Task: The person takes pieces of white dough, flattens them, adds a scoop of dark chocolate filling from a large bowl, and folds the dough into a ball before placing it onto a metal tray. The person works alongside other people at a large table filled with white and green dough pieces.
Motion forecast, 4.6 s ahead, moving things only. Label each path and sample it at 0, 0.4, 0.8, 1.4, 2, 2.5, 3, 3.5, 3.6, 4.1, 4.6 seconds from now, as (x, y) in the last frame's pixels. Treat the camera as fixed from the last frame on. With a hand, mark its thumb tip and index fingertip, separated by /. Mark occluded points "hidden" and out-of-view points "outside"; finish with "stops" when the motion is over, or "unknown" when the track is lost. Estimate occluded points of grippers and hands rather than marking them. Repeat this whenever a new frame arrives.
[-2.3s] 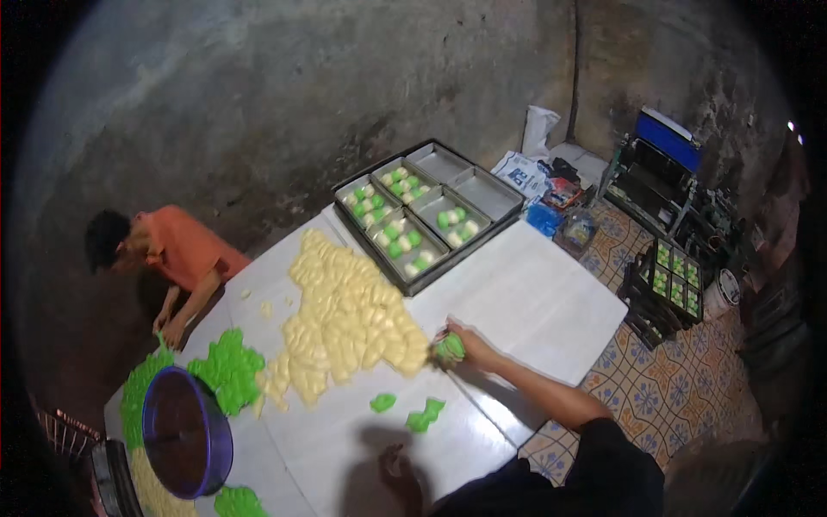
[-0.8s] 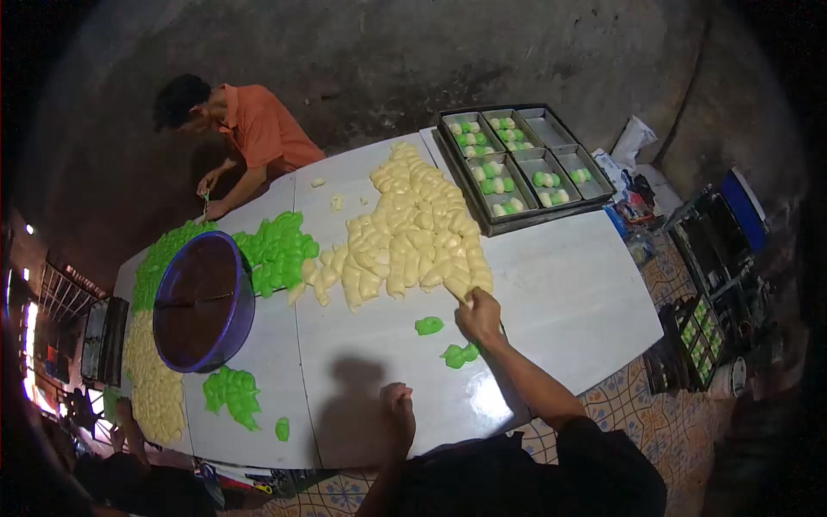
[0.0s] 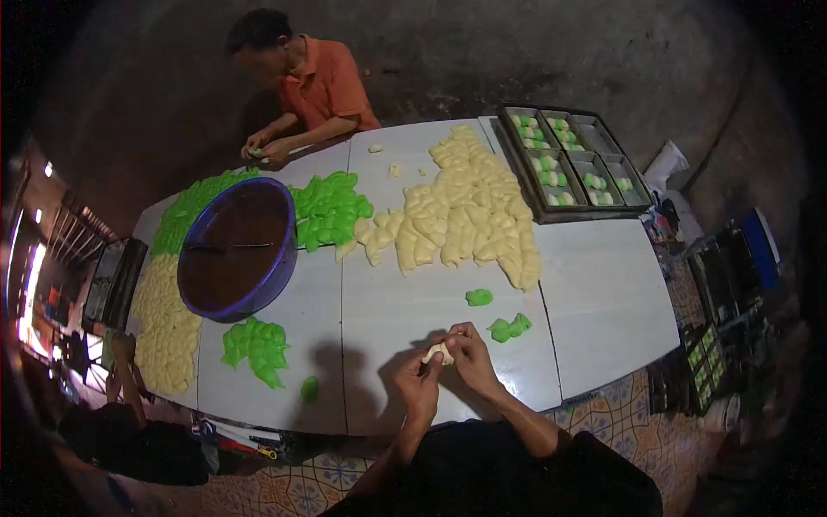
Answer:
white dough piece: (439, 352) (402, 332) (280, 264) (399, 332) (440, 384) (449, 337) stops
green dough piece: (479, 297) (479, 297) (479, 297) (479, 297) (479, 297) (479, 297) (417, 352) (389, 318) (323, 269) (285, 239) (390, 336)
left hand: (439, 354)/(440, 345) (320, 336)/(373, 316) (272, 233)/(286, 262) (376, 329)/(388, 319) (432, 371)/(427, 367) (389, 365)/(385, 353) (408, 355)/(407, 345) (324, 324)/(359, 305) (280, 269)/(309, 263) (267, 218)/(288, 240) (392, 345)/(388, 323)
right hand: (448, 337)/(438, 332) (406, 358)/(396, 307) (403, 330)/(410, 287) (408, 346)/(401, 330) (441, 368)/(437, 351) (471, 319)/(471, 308) (417, 354)/(409, 340) (392, 342)/(384, 302) (395, 327)/(392, 288) (386, 319)/(395, 288) (403, 351)/(398, 334)

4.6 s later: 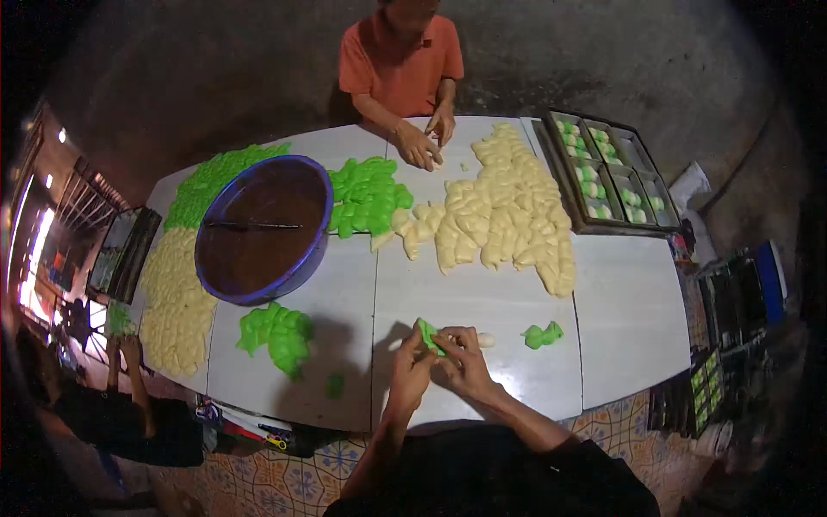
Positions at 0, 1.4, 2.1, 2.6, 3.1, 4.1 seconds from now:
green dough piece: (430, 336) (482, 326) stops
white dough piece: hidden (561, 285) (572, 317) (504, 359) (447, 358) (313, 241)
left hand: (432, 345)/(429, 322) (471, 323)/(468, 308) (466, 337)/(458, 319) (504, 355)/(497, 332) (447, 365)/(446, 359) (296, 221)/(326, 244)
right hand: (441, 352)/(439, 334) (492, 328)/(480, 313) (566, 319)/(571, 317) (529, 368)/(537, 331) (450, 354)/(440, 337) (429, 313)/(429, 284)

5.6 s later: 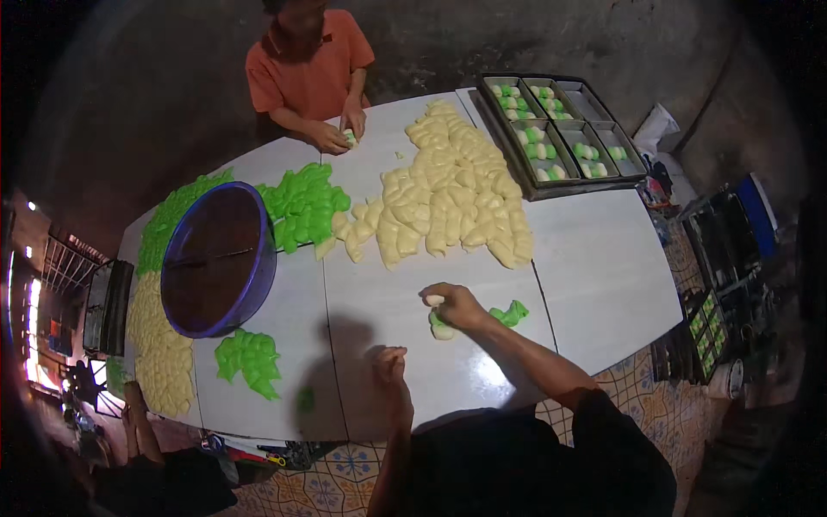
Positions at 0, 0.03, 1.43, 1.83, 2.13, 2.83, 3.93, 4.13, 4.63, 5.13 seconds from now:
white dough piece: (434, 301) (436, 304) (578, 134) stops
white dough piece: hidden hidden hidden (518, 258) (511, 253) (445, 358) (240, 265) (261, 267) (358, 335) (419, 366)
left hand: (403, 360)/(403, 354) (402, 360)/(403, 356) (403, 366)/(389, 361) (393, 366)/(380, 359) (394, 359)/(380, 353) (432, 352)/(426, 326) (221, 242)/(246, 254) (246, 232)/(257, 260) (310, 326)/(349, 317) (408, 369)/(415, 363)
right hand: (440, 316)/(427, 302) (440, 312)/(427, 299) (568, 132)/(589, 121) (539, 259)/(539, 255) (512, 251)/(521, 250) (466, 362)/(463, 332) (372, 351)/(377, 295) (371, 338)/(372, 294) (379, 325)/(371, 324) (429, 359)/(424, 350)

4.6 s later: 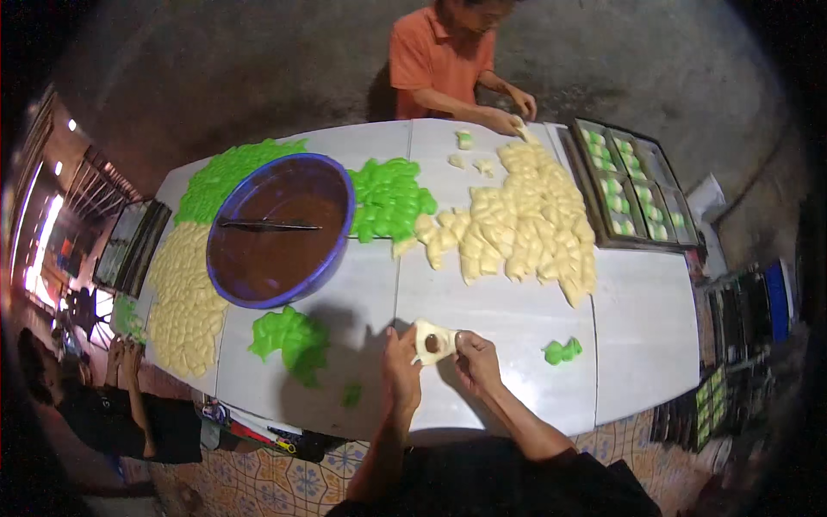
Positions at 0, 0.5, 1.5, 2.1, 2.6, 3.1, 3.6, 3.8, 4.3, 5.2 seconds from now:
white dough piece: (434, 343) (490, 382) hidden hidden hidden hidden (510, 366) stops
green dough piece: (554, 353) (554, 353) (554, 353) (550, 365) (479, 380) (444, 344) (333, 250) (359, 265) (471, 366) (507, 354)
green dough piece: (572, 348) (572, 348) (570, 346) (599, 356) (571, 357) stops
left hand: (391, 324)/(426, 322) (479, 384)/(483, 379) (527, 382)/(528, 361) (546, 358)/(536, 326) (469, 379)/(445, 359) (354, 354)/(422, 322) (326, 206)/(337, 231) (333, 236)/(364, 250) (467, 371)/(463, 350) (473, 381)/(459, 357)
right hand: (455, 336)/(444, 334) (501, 378)/(499, 368) (563, 352)/(570, 340) (619, 351)/(620, 343) (481, 377)/(474, 366) (448, 368)/(436, 318) (452, 342)/(463, 305) (452, 331)/(454, 306) (480, 372)/(476, 359) (508, 358)/(499, 338)

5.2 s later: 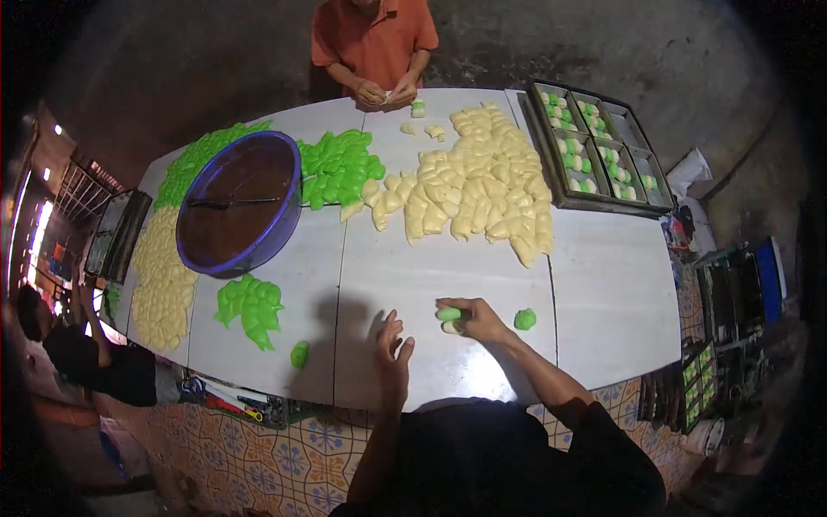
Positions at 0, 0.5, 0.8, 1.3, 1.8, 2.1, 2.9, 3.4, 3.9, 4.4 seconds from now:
white dough piece: (451, 327) (451, 327) (451, 327) (451, 327) (451, 327) (451, 327) (451, 327) (451, 327) (493, 311) hidden
green dough piece: (448, 313) (450, 313) (450, 313) (450, 313) (450, 313) (450, 313) (450, 313) (450, 313) (497, 303) hidden
green dough piece: (525, 318) (508, 323) (441, 333) (380, 267) (277, 217) (382, 293) (448, 361) (455, 340) (493, 320) hidden
left hand: (411, 340)/(397, 315) (428, 341)/(427, 329) (441, 337)/(440, 325) (297, 267)/(360, 248) (278, 200)/(275, 206) (326, 271)/(373, 275) (444, 351)/(439, 354) (425, 344)/(426, 340) (449, 322)/(465, 314) (480, 326)/(469, 316)
right hand: (455, 319)/(445, 298) (498, 333)/(500, 311) (448, 329)/(439, 313) (435, 326)/(410, 278) (403, 305)/(412, 265) (406, 294)/(398, 290) (457, 346)/(463, 321) (470, 343)/(466, 312) (493, 306)/(488, 298) (650, 183)/(658, 187)

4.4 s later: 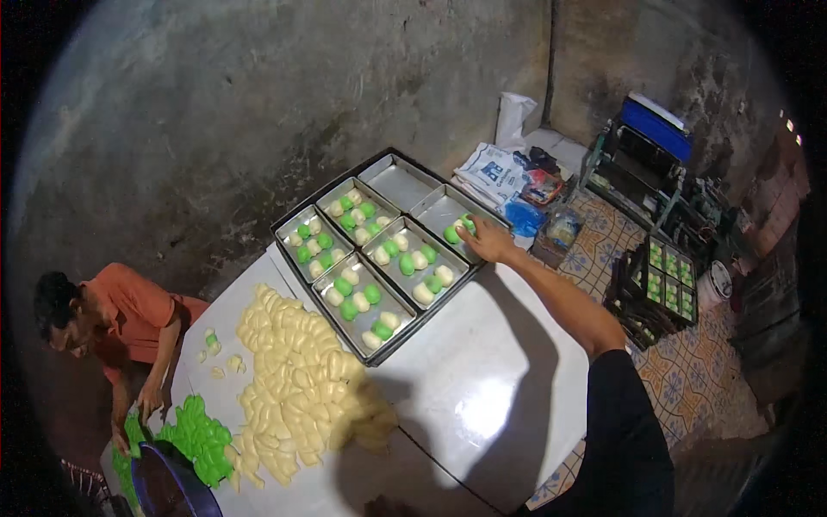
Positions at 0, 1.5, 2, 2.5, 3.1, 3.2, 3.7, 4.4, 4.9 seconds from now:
white dough piece: hidden hidden (394, 422) outside outside outside (202, 509) outside outside
left hand: (398, 501)/(384, 497) (404, 502)/(389, 499) (385, 513)/(377, 509) outside outside outside (163, 487)/(177, 481) outside outside
right hand: (461, 229)/(476, 219) (440, 344)/(433, 340) (395, 422)/(397, 419) outside outside outside outside/(290, 509) outside outside

